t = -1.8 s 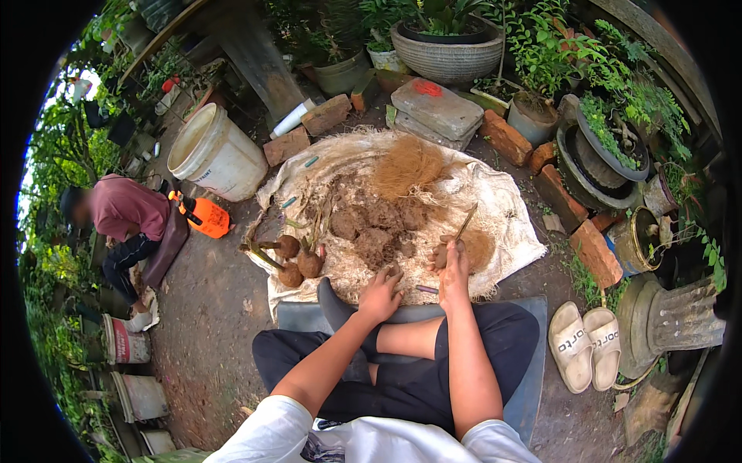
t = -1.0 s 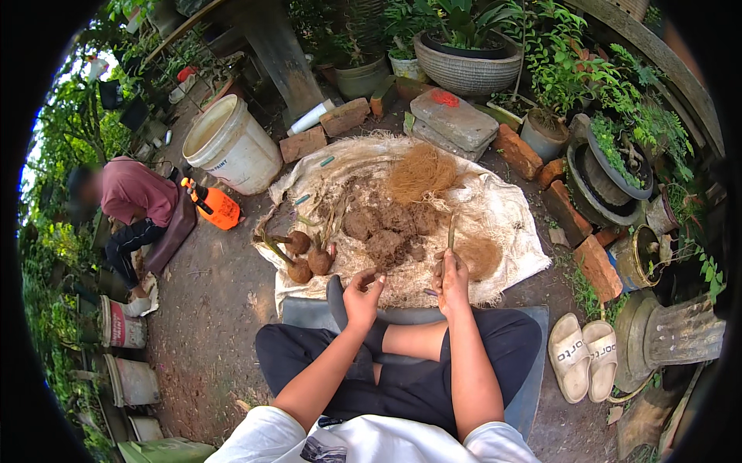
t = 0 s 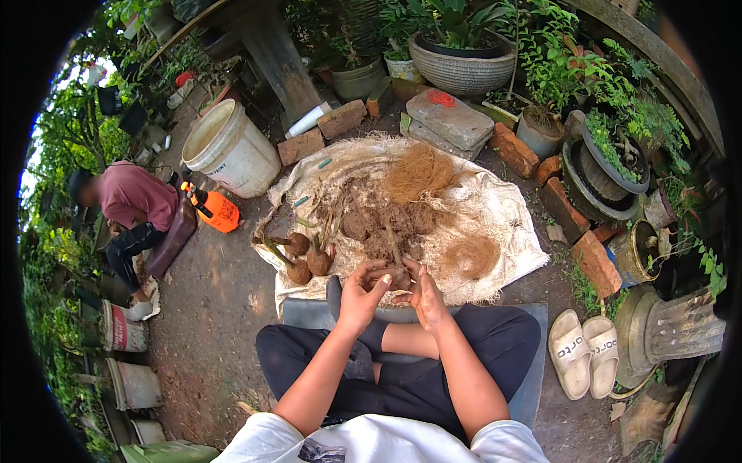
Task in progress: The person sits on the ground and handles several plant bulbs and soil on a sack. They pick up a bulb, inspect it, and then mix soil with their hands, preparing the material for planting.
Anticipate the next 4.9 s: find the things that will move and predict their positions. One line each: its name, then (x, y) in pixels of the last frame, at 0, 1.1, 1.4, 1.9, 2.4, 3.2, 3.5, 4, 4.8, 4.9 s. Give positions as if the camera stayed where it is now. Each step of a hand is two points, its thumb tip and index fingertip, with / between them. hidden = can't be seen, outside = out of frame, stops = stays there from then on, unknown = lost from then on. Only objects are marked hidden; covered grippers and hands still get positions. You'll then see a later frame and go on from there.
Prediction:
soil-covered bulb with a long sprout: (399, 278) (404, 287) (403, 292) (388, 296) (425, 287) (414, 281) (434, 288) (418, 283) (412, 278) (410, 278)
left hand: (388, 278)/(382, 260) (399, 291)/(395, 283) (399, 294)/(389, 288) (379, 295)/(368, 288) (372, 286)/(375, 279) (359, 283)/(365, 276) (370, 287)/(375, 280) (387, 285)/(391, 278) (384, 281)/(386, 271) (383, 279)/(385, 270)
right hand: (422, 265)/(400, 260) (412, 273)/(402, 269) (404, 278)/(400, 280) (390, 290)/(384, 283) (433, 268)/(419, 274) (401, 277)/(397, 272) (427, 263)/(426, 276) (413, 269)/(413, 263) (419, 265)/(413, 254) (416, 267)/(413, 253)

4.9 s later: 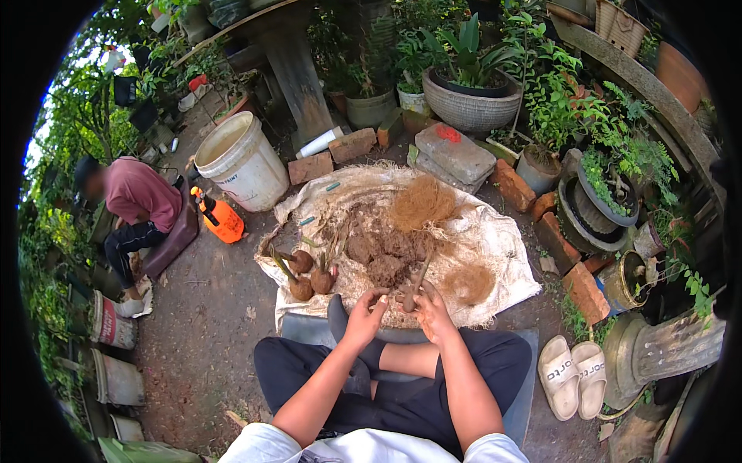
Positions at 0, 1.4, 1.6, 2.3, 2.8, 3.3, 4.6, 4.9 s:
soil-covered bulb with a long sprout: (410, 301) (396, 312) (398, 311) (400, 305) (395, 313) (394, 313) (393, 326) (392, 318)
left hand: (385, 300)/(387, 292) (393, 282)/(400, 282) (396, 280)/(407, 278) (392, 291)/(399, 283) (387, 294)/(395, 288) (382, 290)/(395, 290) (383, 301)/(397, 290) (386, 302)/(393, 292)
right hand: (418, 290)/(414, 278) (405, 297)/(387, 294) (411, 297)/(390, 300) (406, 298)/(393, 289) (395, 305)/(384, 306) (395, 308)/(386, 305) (391, 317)/(379, 322) (389, 316)/(385, 312)

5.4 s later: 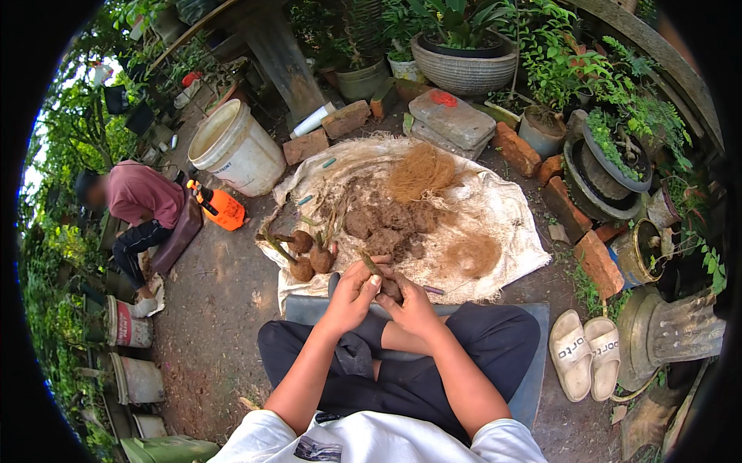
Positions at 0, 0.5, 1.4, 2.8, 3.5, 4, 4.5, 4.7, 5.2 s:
soil-covered bulb with a long sprout: (388, 288) (386, 290) (387, 290) (390, 290) (348, 288) (351, 276) (338, 286) (344, 290) (366, 291)
small lump of brown soil: hidden hidden hidden hidden (412, 248) (422, 250) (428, 266) (434, 263) (398, 277)
left hand: (377, 278)/(387, 273) (375, 275)/(383, 272) (378, 274)/(381, 268) (370, 274)/(377, 261) (337, 262)/(350, 280) (346, 261)/(354, 259) (330, 263)/(339, 280) (339, 266)/(347, 278) (385, 282)/(387, 280)
right hand: (376, 297)/(383, 280) (373, 299)/(387, 286) (374, 299)/(391, 285) (381, 291)/(386, 279) (404, 279)/(398, 266) (423, 259)/(430, 243) (425, 272)/(429, 261) (425, 265)/(432, 250) (391, 286)/(397, 271)

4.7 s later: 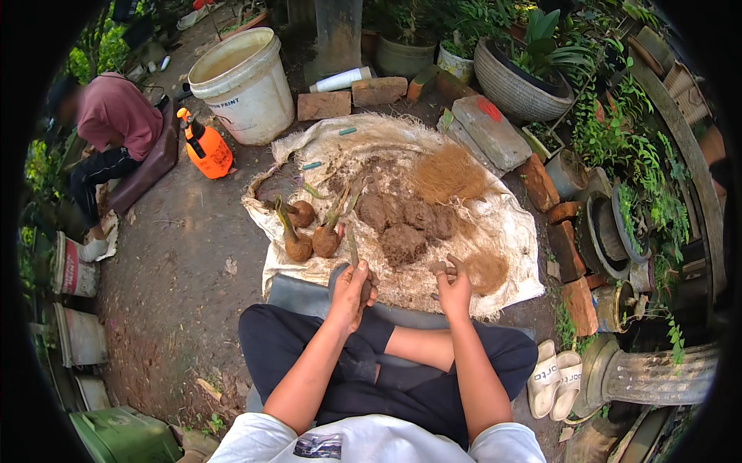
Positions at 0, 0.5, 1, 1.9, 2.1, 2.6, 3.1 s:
soil-covered bulb with a long sprout: (363, 289) (392, 296) (389, 296) (399, 295) (395, 290) (394, 296) (385, 292)
small lump of brown soil: (446, 272) (430, 288) (424, 292) hidden hidden hidden hidden
left hand: (363, 261)/(367, 276) (418, 291)/(415, 288) (411, 289)/(404, 288) (416, 279)/(413, 285) (413, 277)/(407, 286) (410, 292)/(398, 299) (402, 289)/(388, 292)
right hand: (439, 273)/(447, 259) (424, 297)/(429, 281) (418, 295)/(416, 288) (422, 290)/(425, 270) (425, 291)/(432, 271) (420, 290)/(416, 288) (418, 291)/(414, 287)

